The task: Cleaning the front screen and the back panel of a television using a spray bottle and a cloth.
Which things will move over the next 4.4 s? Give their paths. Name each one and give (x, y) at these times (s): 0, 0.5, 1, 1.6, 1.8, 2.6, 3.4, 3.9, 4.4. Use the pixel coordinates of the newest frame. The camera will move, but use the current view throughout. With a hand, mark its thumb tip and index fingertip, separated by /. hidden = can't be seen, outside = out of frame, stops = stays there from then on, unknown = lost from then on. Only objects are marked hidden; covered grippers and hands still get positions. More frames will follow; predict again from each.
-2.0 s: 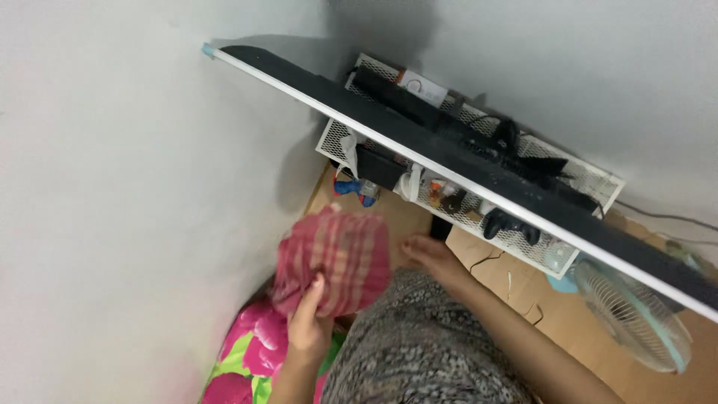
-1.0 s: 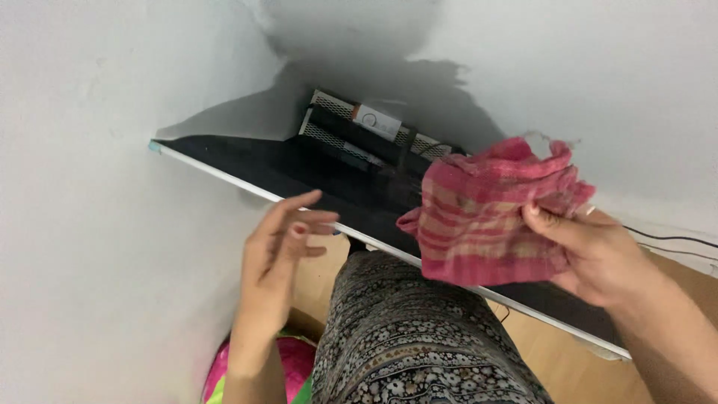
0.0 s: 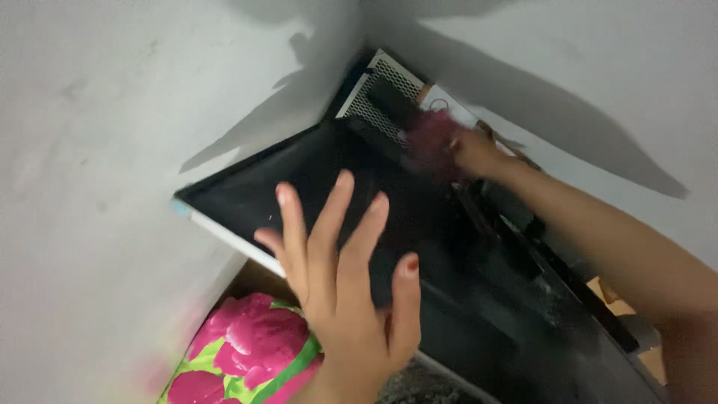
pink plaid cloth: (433, 144) (424, 179) (458, 254) (397, 147) (388, 149) (376, 170) (370, 192) (459, 130) (366, 113)
left hand: (406, 258)/(386, 206) (331, 233)/(309, 206) (364, 232)/(322, 180) (354, 236)/(306, 190) (350, 230)/(297, 184) (351, 231)/(302, 182) (337, 241)/(283, 191) unknown
right hand: (457, 153)/(444, 148) (442, 198)/(422, 181) (485, 273)/(471, 270) (405, 163)/(394, 155) (404, 163)/(396, 162) (408, 172)/(392, 175) (420, 208)/(378, 200) (482, 140)/(482, 153) (367, 117)/(372, 123)

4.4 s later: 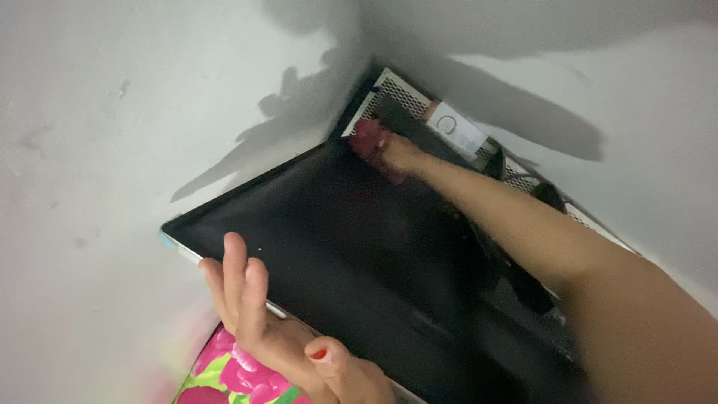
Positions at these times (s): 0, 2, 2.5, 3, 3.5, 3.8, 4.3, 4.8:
pink plaid cloth: (372, 145) (277, 158) (259, 242) (445, 338) (536, 319) (562, 365) (507, 317) (529, 315)
right hand: (374, 149)/(379, 153) (312, 161)/(280, 167) (314, 291)/(263, 273) (505, 397)/(447, 383) (584, 374)/(517, 303) outside/(558, 353) (551, 354)/(511, 316) (541, 350)/(518, 333)

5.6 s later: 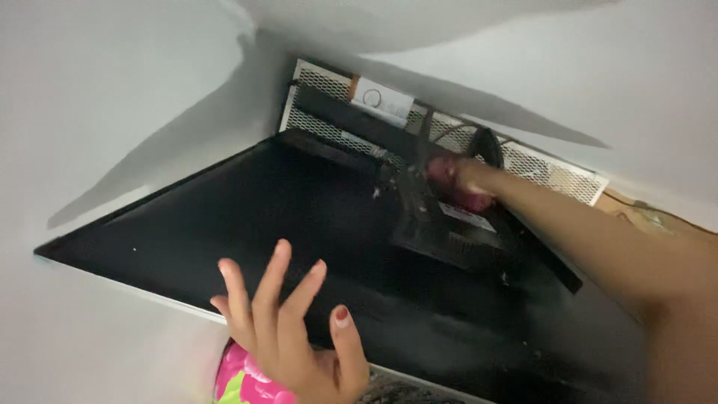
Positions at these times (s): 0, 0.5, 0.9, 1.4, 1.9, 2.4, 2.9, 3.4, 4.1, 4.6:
pink plaid cloth: (458, 183) (472, 200) (484, 207) (530, 203) (444, 186) (444, 178) (466, 219) (517, 157) (466, 221) (385, 145)
right hand: (444, 174)/(451, 186) (479, 198)/(472, 199) (493, 202)/(488, 208) (552, 182)/(541, 190) (459, 195)/(447, 201) (452, 191)/(447, 191) (494, 236)/(458, 231) (539, 162)/(524, 163) (500, 245)/(473, 247) (404, 139)/(377, 133)

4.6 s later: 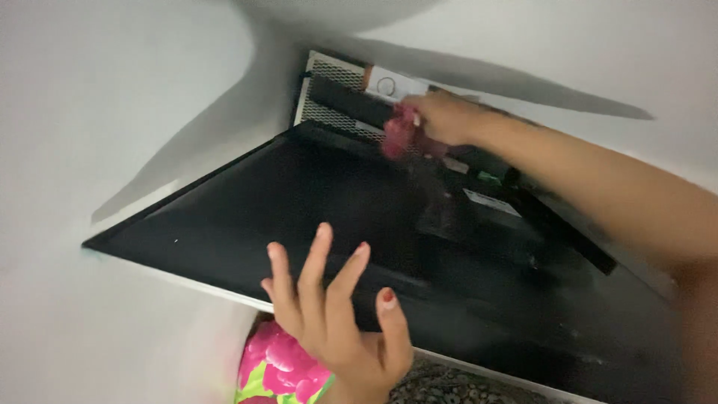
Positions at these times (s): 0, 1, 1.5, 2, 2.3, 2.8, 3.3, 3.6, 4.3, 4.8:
pink plaid cloth: (406, 134) (399, 141) (389, 175) (366, 123) (389, 150) (396, 162) (391, 156) (416, 128) (394, 132) (413, 145)
left hand: (384, 298)/(369, 253) (383, 295)/(363, 247) (381, 294)/(364, 245) (374, 290)/(357, 242) (371, 294)/(355, 244) (365, 292)/(355, 245) (368, 288)/(361, 246) (372, 288)/(367, 246) (370, 285)/(369, 247) (371, 283)/(373, 253)
right hand: (425, 128)/(398, 122) (440, 136)/(417, 150) (427, 210)/(409, 187) (409, 149)/(385, 130) (404, 153)/(384, 144) (402, 150)/(404, 157) (398, 157)/(393, 156) (403, 161)/(407, 156) (408, 138)/(405, 139) (420, 159)/(418, 160)

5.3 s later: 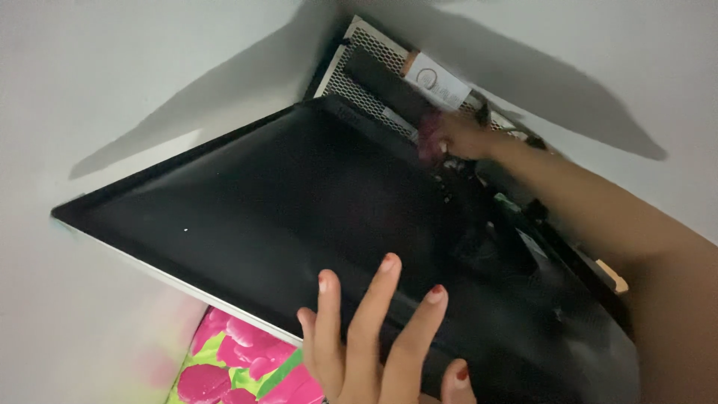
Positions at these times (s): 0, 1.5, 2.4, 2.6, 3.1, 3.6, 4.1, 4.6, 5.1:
pink plaid cloth: (432, 137) (436, 166) (450, 202) (522, 233) (552, 281) (499, 270) (486, 270) (500, 347) (656, 386)
left hand: (456, 349)/(446, 295) (453, 344)/(406, 276) (449, 333)/(400, 267) (450, 334)/(403, 273) (453, 337)/(420, 285) (405, 376)/(372, 292) (421, 388)/(368, 289) (416, 370)/(366, 289) (402, 352)/(366, 283)
right hand: (451, 140)/(437, 137) (437, 204)/(440, 198) (450, 234)/(439, 236) (565, 269)/(549, 270) (586, 323)/(562, 298) (512, 295)/(491, 275) (489, 287)/(479, 272) outside/(484, 362) outside/(629, 400)

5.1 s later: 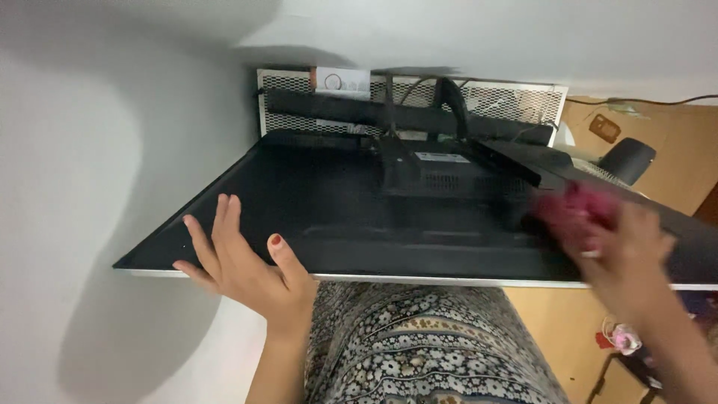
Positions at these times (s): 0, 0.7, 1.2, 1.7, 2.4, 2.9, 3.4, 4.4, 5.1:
pink plaid cloth: (576, 215) (486, 197) (420, 196) (337, 208) (352, 204) (278, 168) (272, 157) (457, 219) (493, 244)
left hand: (273, 231)/(237, 197) (275, 230)/(235, 198) (281, 229)/(238, 192) (275, 227)/(225, 188) (264, 237)/(214, 201) (211, 270)/(138, 212) (186, 264)/(150, 201) (190, 252)/(149, 195) (332, 269)/(331, 205)
right hand: (569, 244)/(565, 239) (499, 211)/(486, 207) (417, 213)/(419, 212) (378, 231)/(356, 224) (379, 215)/(373, 213) (290, 173)/(284, 178) (283, 161)/(276, 161) (497, 243)/(462, 238) (540, 265)/(530, 230)

